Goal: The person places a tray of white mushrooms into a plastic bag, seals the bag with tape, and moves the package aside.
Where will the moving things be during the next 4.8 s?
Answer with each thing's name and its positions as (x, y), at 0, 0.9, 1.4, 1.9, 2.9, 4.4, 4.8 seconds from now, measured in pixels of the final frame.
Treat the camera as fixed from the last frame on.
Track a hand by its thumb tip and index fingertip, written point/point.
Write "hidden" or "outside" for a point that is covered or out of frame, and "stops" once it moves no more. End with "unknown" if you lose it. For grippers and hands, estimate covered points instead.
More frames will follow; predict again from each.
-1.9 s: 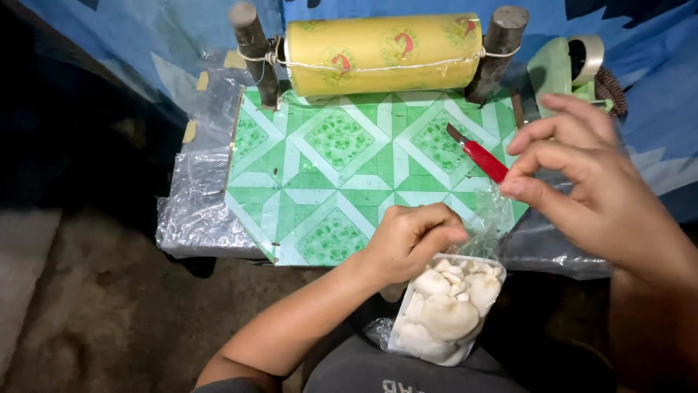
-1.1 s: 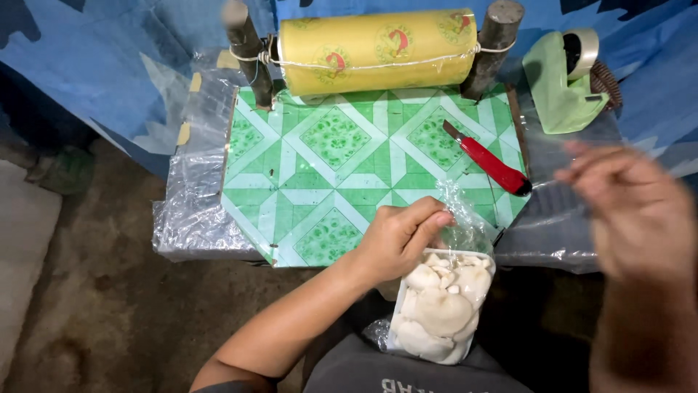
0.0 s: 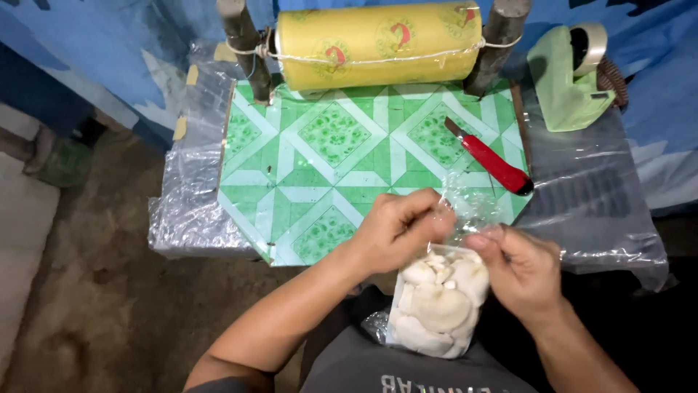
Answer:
film-wrapped tray of white mushrooms: (438, 301) (439, 294) (444, 303) (449, 226) (441, 296) (452, 287) (455, 306)
left hand: (454, 229)/(450, 226) (430, 230)/(444, 228) (423, 260)/(421, 304) (391, 186)/(410, 179) (429, 103)/(437, 119) (459, 185)/(462, 179) (474, 228)/(442, 253)
right hand: (470, 238)/(465, 241) (473, 242)/(447, 237) (472, 276)/(456, 272) (471, 271)/(462, 234) (442, 306)/(426, 271) (461, 284)/(455, 246) (500, 240)/(484, 249)

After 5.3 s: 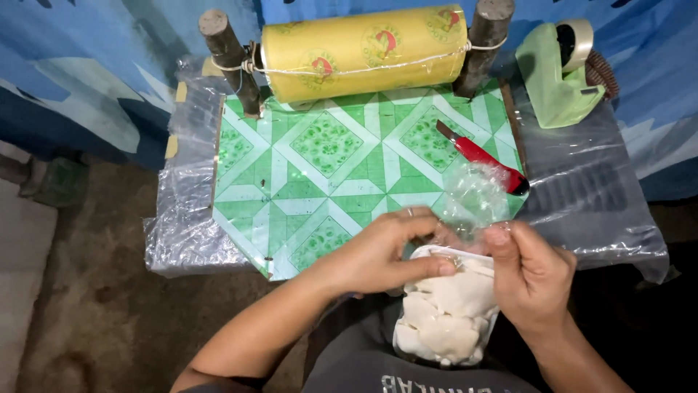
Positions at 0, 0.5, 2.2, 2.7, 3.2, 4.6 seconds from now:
film-wrapped tray of white mushrooms: (447, 307) (447, 310) (646, 264) outside outside outside
left hand: (450, 270)/(459, 242) (448, 220)/(444, 230) unknown
right hand: (496, 233)/(483, 241) (473, 231)/(480, 199) outside/(679, 311) outside outside outside

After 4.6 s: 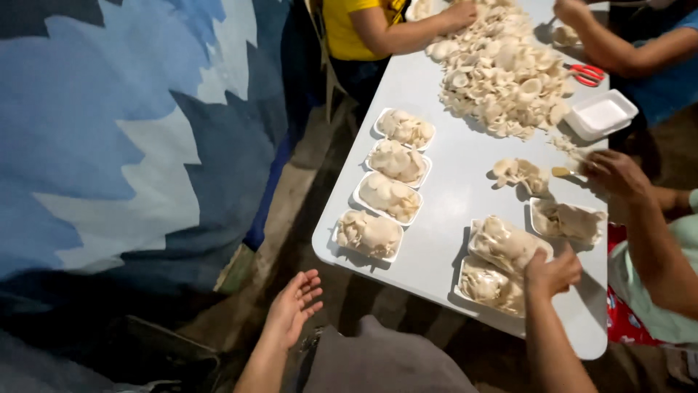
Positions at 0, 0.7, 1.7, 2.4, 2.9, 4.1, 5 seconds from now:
white foam tray of mushrooms: (368, 236) (364, 237) (358, 234) (199, 337) outside outside outside
left hand: (300, 273)/(316, 273) (286, 299)/(303, 299) (317, 286)/(324, 282) outside/(140, 388) outside outside outside
right hand: (542, 250)/(569, 246) (399, 237)/(399, 235) (393, 244)/(390, 231) (262, 318)/(248, 301) outside outside outside

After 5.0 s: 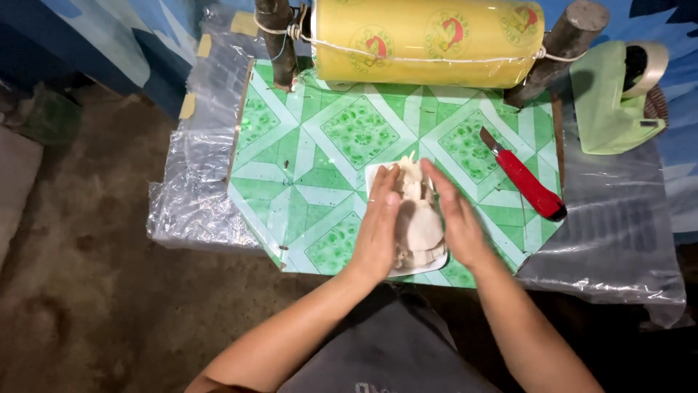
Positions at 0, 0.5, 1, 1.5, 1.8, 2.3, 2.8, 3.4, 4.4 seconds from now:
left hand: (391, 193)/(396, 167) (401, 201)/(394, 171) (362, 201)/(371, 169) (384, 208)/(391, 174) (369, 210)/(379, 169) (397, 195)/(405, 165) (376, 191)/(396, 164) (371, 184)/(397, 161) (357, 181)/(383, 153)
right hand: (450, 189)/(425, 163) (437, 202)/(404, 169) (486, 193)/(430, 162) (462, 196)/(422, 159) (492, 185)/(442, 149) (447, 200)/(420, 157) (490, 195)/(444, 157) (432, 184)/(438, 164) (488, 189)/(459, 165)

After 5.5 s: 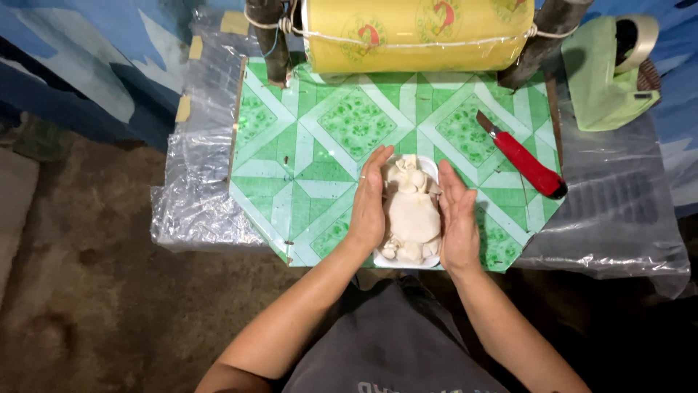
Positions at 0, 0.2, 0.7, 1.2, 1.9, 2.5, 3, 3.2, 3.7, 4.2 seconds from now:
yellow roll of cling film: (418, 29) (418, 29) (419, 24) (416, 20) (417, 19) (418, 28) (463, 81) (422, 52) (417, 27) (417, 27)
clear sheet of cling film: hidden hidden hidden hidden (426, 47) (449, 66) (437, 241) (403, 194) (407, 175) (405, 187)
left hand: (371, 174)/(391, 148) (377, 159)/(381, 131) (349, 69)/(345, 23) (326, 58)/(312, 59) (313, 41)/(334, 43) (282, 65)/(299, 60) outside (305, 322)/(307, 325) (317, 246)/(326, 242) (445, 299)/(434, 274)
right hand: (479, 192)/(447, 162) (490, 184)/(457, 156) (517, 60)/(509, 69) (527, 39)/(522, 46) (535, 41)/(530, 48) (651, 79)/(646, 84) unknown

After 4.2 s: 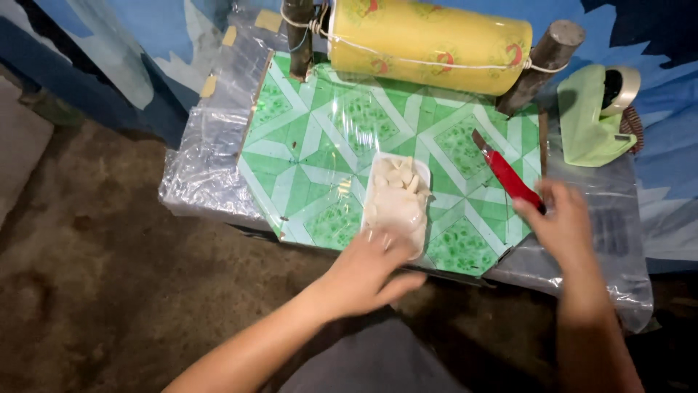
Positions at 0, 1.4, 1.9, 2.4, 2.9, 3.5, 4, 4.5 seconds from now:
red utility knife: (510, 177) (517, 152) (515, 168) stops
left hand: (420, 279)/(413, 260) (427, 196)/(421, 175) (420, 189)/(423, 175) (421, 193)/(421, 181) (421, 193)/(422, 179) (406, 186)/(418, 169) (424, 209)/(425, 181) (423, 208)/(426, 182)
right hand: (512, 207)/(529, 195) (523, 166)/(533, 163) (404, 219)/(414, 191) (467, 148)/(465, 144) (456, 158)/(468, 124) (421, 253)/(442, 206) (412, 256)/(421, 235) (499, 116)/(500, 118)

